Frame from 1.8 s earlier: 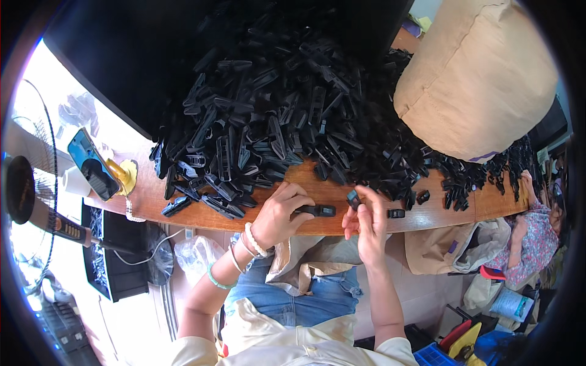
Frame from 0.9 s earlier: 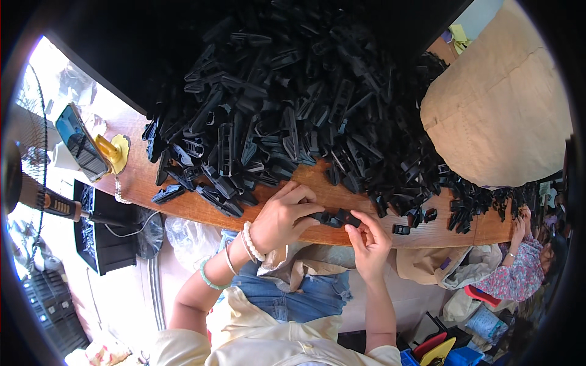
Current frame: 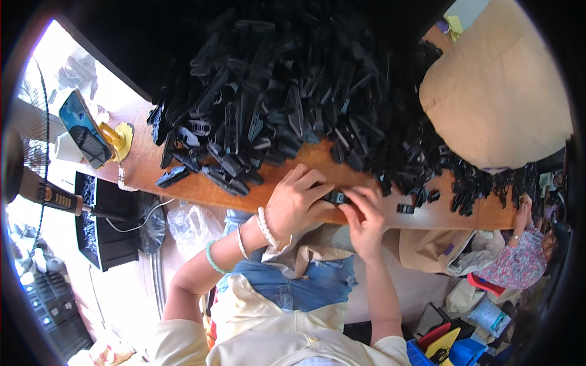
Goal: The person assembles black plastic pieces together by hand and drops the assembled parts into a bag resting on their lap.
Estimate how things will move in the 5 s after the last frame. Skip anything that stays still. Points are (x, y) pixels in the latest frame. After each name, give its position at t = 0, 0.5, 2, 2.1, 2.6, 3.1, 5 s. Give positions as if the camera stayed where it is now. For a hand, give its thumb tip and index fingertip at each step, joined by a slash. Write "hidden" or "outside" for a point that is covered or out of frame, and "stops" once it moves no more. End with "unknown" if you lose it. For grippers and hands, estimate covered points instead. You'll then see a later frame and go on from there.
woven tan sack: (307, 249) (303, 236) (310, 251) stops
small black plastic clip: (406, 209) (406, 209) (390, 205) (387, 206) (354, 197) (342, 203) hidden
left hand: (328, 212)/(332, 190) (279, 238)/(271, 227) (330, 148)/(344, 131) (334, 166)/(345, 152) (322, 208)/(324, 196) (317, 205)/(328, 191) (320, 216)/(326, 196)
right hand: (340, 206)/(343, 191) (317, 255)/(323, 237) (381, 207)/(385, 195) (393, 204)/(384, 189) (351, 205)/(356, 188) (340, 209)/(344, 195) (336, 224)/(336, 214)

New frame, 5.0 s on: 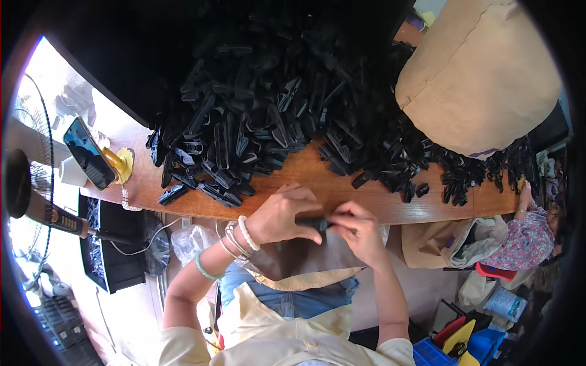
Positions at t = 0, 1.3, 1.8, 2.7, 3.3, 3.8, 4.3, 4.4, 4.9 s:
left hand: (313, 221)/(316, 202) (312, 210)/(316, 197) (339, 162)/(341, 152) (300, 216)/(302, 201) (301, 217)/(303, 202) (300, 217)/(303, 202) (298, 213)/(302, 200) (297, 211)/(301, 198) (321, 170)/(328, 149)
right hand: (329, 228)/(328, 218) (336, 212)/(338, 197) (352, 175)/(352, 167) (339, 206)/(329, 193) (344, 191)/(345, 181) (334, 215)/(334, 199) (330, 213)/(331, 198) (329, 210)/(330, 195) (355, 171)/(350, 152)

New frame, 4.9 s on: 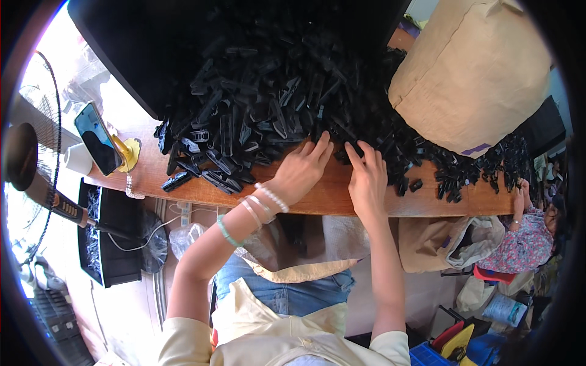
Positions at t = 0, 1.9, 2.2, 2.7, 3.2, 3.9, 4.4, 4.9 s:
small black plastic clip: hidden (330, 180) (330, 180) (333, 181) (276, 202) (325, 188) (344, 196) hidden
long black plastic piece: hidden hidden hidden hidden hidden (305, 182) (325, 188) (317, 215)
left hand: (319, 164)/(326, 144) (303, 214)/(309, 194) (306, 214)/(307, 201) (232, 198)/(222, 166) (260, 180)/(247, 153) (290, 196)/(301, 178) (305, 194)/(313, 179) (306, 196)/(318, 179)
right hand: (352, 166)/(347, 148) (332, 217)/(333, 199) (328, 215)/(328, 199) (341, 194)/(331, 175) (281, 209)/(274, 194) (328, 194)/(326, 178) (339, 205)/(343, 190) (334, 216)/(334, 202)

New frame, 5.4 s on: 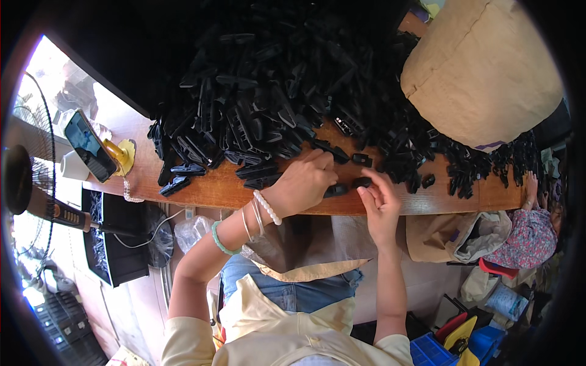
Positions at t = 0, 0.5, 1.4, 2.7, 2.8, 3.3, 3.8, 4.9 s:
small black plastic clip: (362, 183) (353, 195) (343, 214) hidden hidden hidden hidden hidden
long black plastic piece: (331, 190) (332, 195) (330, 214) hidden hidden hidden hidden hidden
small black plastic clip: (362, 159) (362, 159) (362, 159) (337, 195) (337, 195) (339, 198) hidden hidden
long black plastic piece: (331, 151) (331, 151) (331, 151) (322, 195) (322, 195) (325, 196) hidden hidden
left hand: (329, 191)/(331, 188) (318, 202)/(321, 188) (324, 206)/(328, 192) (321, 204)/(322, 190) (321, 204)/(322, 190) (324, 210)/(327, 191) (382, 200)/(400, 160) (280, 196)/(279, 179)
right hand: (358, 186)/(362, 174) (352, 206)/(353, 191) (351, 211)/(349, 199) (339, 205)/(340, 188) (339, 205)/(342, 189) (342, 206)/(341, 192) (395, 138)/(407, 123) (325, 196)/(327, 174)

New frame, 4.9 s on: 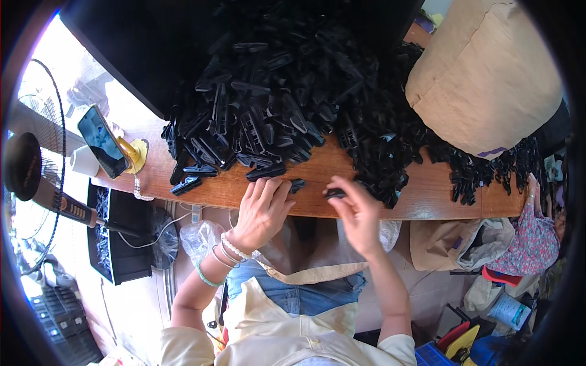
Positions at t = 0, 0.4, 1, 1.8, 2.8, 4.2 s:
long black plastic piece: (289, 187) (304, 195) (297, 202) hidden hidden hidden
small black plastic clip: (335, 193) (341, 196) (311, 204) hidden hidden hidden
long black plastic piece: (266, 172) (266, 172) (266, 172) (287, 190) (303, 201) hidden
small black plastic clip: hidden hidden hidden (356, 176) (325, 204) hidden
left hand: (286, 199)/(286, 182) (298, 200)/(301, 184) (295, 210)/(295, 196) (284, 208)/(276, 197) (292, 207)/(294, 193) (257, 275)/(264, 262)
right hand: (330, 199)/(332, 177) (339, 205)/(344, 191) (314, 211)/(313, 195) (356, 182)/(360, 171) (326, 211)/(327, 196) (321, 269)/(317, 265)

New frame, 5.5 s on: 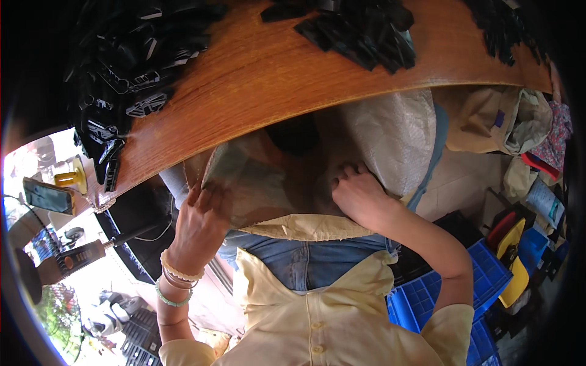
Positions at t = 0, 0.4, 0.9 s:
left hand: (220, 211)/(226, 192) (226, 218)/(231, 198) (221, 223)/(227, 205)
right hand: (344, 197)/(343, 192) (342, 182)/(339, 174) (339, 194)/(335, 184)

